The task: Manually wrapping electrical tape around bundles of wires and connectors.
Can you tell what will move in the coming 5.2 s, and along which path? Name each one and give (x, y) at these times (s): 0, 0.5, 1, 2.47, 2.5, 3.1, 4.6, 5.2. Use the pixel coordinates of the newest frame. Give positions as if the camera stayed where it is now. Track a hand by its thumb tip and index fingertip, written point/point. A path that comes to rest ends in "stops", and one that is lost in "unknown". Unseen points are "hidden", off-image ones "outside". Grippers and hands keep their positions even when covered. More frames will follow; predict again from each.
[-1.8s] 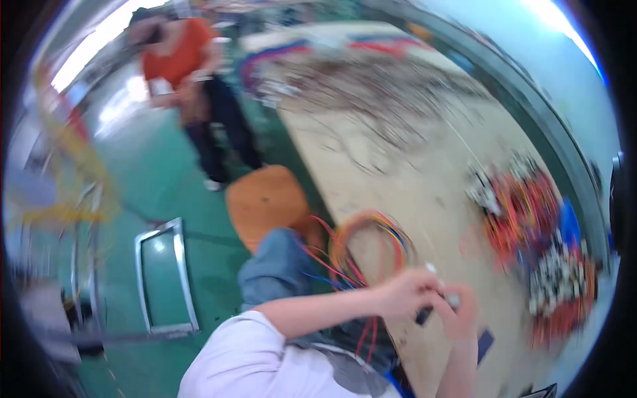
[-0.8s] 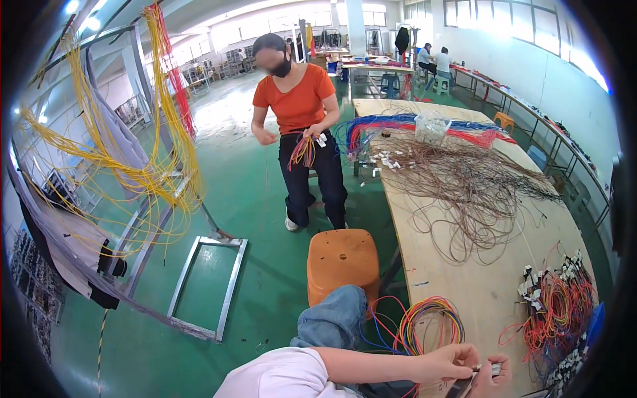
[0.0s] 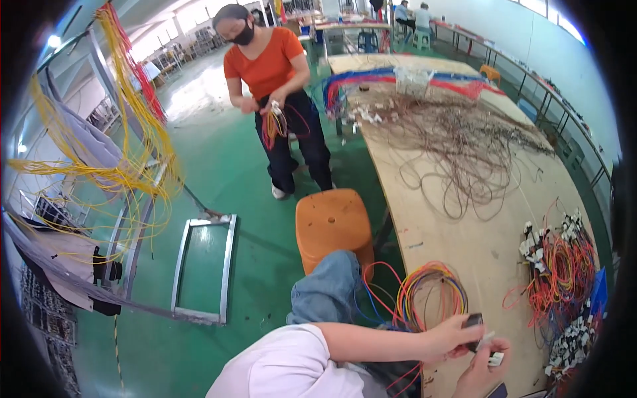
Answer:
black electrical tape roll: (473, 329) (473, 371) (480, 332) (476, 349) (473, 351) (484, 339) (471, 352) (471, 350)
coiled multicolored wire harness: (431, 301) (435, 311) (446, 308) (436, 304) (434, 302) (436, 298) (433, 305) (439, 305)
left hand: (483, 333)/(484, 334) (477, 368)/(477, 360) (481, 349)/(488, 332) (461, 362)/(461, 352) (458, 361)/(459, 351) (486, 361)/(495, 340) (469, 357)/(473, 351) (466, 355)/(471, 347)
right hand: (484, 346)/(485, 344) (501, 355)/(503, 351) (478, 354)/(480, 354) (481, 363)/(482, 364) (479, 362)/(479, 362) (485, 367)/(488, 364) (517, 397)/outside outside

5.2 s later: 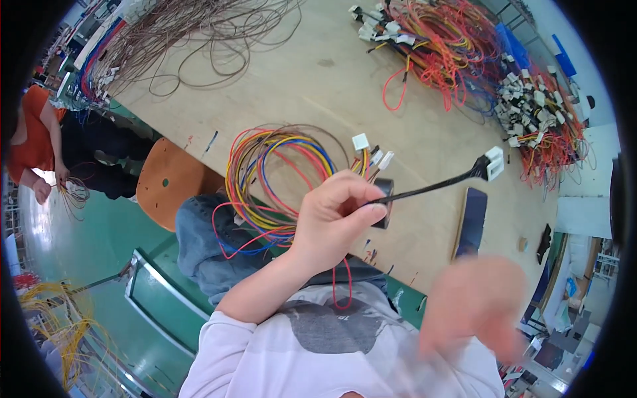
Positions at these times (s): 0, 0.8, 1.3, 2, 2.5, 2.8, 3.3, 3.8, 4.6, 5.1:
black electrical tape roll: (382, 202) (348, 195) (371, 195) (374, 200) (379, 202) (364, 195) (368, 183) (361, 251) (376, 201) (389, 238)
coiled multicolored wire harness: (282, 187) (283, 187) (283, 191) (281, 193) (287, 192) (295, 193) (287, 188) (300, 184) (293, 194) (292, 204)
left hand: (380, 213)/(378, 199) (355, 194)/(379, 178) (389, 229)/(371, 162) (391, 233)/(365, 159) (391, 257)/(370, 208) (386, 228)/(364, 150) (384, 216)/(354, 165) (370, 302)/(373, 222) (371, 257)/(368, 211) (376, 226)/(381, 216)
right hand: (490, 353)/(447, 341) (423, 214)/(419, 214) (409, 223)/(411, 219) (429, 225)/(425, 225) (460, 215)/(449, 217) (457, 196)/(446, 201) (450, 198)/(447, 196) (472, 159)/(461, 163) (463, 155)/(456, 160) (375, 243)/(378, 221)

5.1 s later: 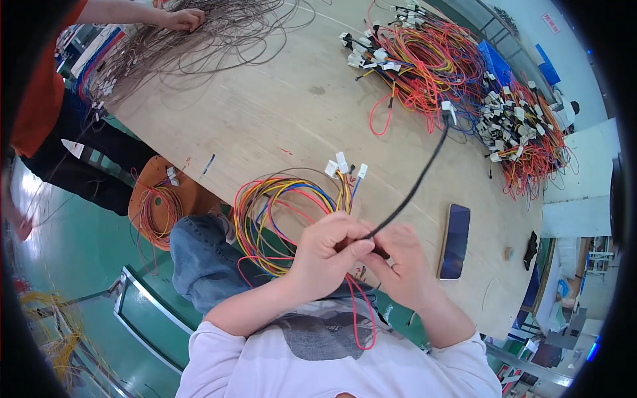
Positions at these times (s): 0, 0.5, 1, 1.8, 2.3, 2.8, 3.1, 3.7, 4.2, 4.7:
black electrical tape roll: (379, 253) (393, 242) (407, 230) (382, 159) (307, 222) (299, 226) (299, 225) (305, 221) (297, 226) (318, 217)
coiled multicolored wire harness: (289, 224) (304, 217) (281, 210) (281, 203) (287, 207) (276, 213) (276, 212) (277, 216) (277, 212) (276, 218)
left hand: (367, 242)/(371, 233) (325, 275)/(324, 267) (357, 246)/(370, 223) (345, 157)/(331, 144) (276, 222)/(277, 211) (238, 208)/(270, 206) (250, 218)/(275, 210) (261, 236)/(268, 212) (273, 252)/(277, 241) (283, 248)/(282, 242)
right hand: (367, 258)/(369, 238) (419, 263)/(418, 265) (401, 244)/(398, 230) (362, 169)/(382, 152) (293, 237)/(292, 215) (288, 243)/(287, 223) (289, 242)/(285, 223) (299, 236)/(298, 224) (301, 241)/(291, 231) (324, 238)/(319, 224)

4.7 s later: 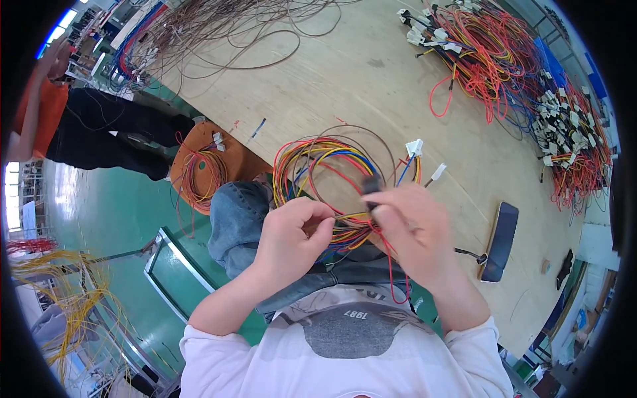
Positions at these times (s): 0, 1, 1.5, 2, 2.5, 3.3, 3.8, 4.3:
black electrical tape roll: (372, 194) (348, 247) (363, 253) (380, 259) (398, 266) (457, 193) (474, 165) (474, 170)
coiled multicolored wire harness: (326, 189) (328, 186) (329, 185) (312, 186) (315, 194) (326, 198) (349, 203) (341, 203)
left hand: (329, 223)/(329, 216) (339, 229)/(337, 229) (335, 240)/(342, 229) (340, 246)/(343, 236) (378, 260)/(395, 247) (381, 282)/(363, 280) (326, 193)/(335, 183) (327, 175)/(327, 169)
right hand: (375, 217)/(372, 201) (363, 225)/(360, 206) (359, 228)/(352, 225) (324, 200)/(320, 193) (411, 252)/(409, 243) (383, 284)/(378, 288) (466, 167)/(474, 145) (411, 240)/(413, 223)

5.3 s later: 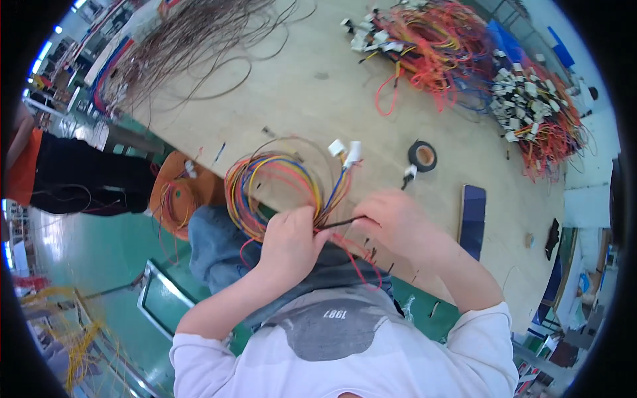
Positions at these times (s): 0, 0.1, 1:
left hand: (327, 232)/(312, 214) (333, 241)/(313, 227) (446, 143)/(445, 150)
right hand: (359, 226)/(359, 216) (347, 237)/(348, 228) (388, 260)/(389, 247)

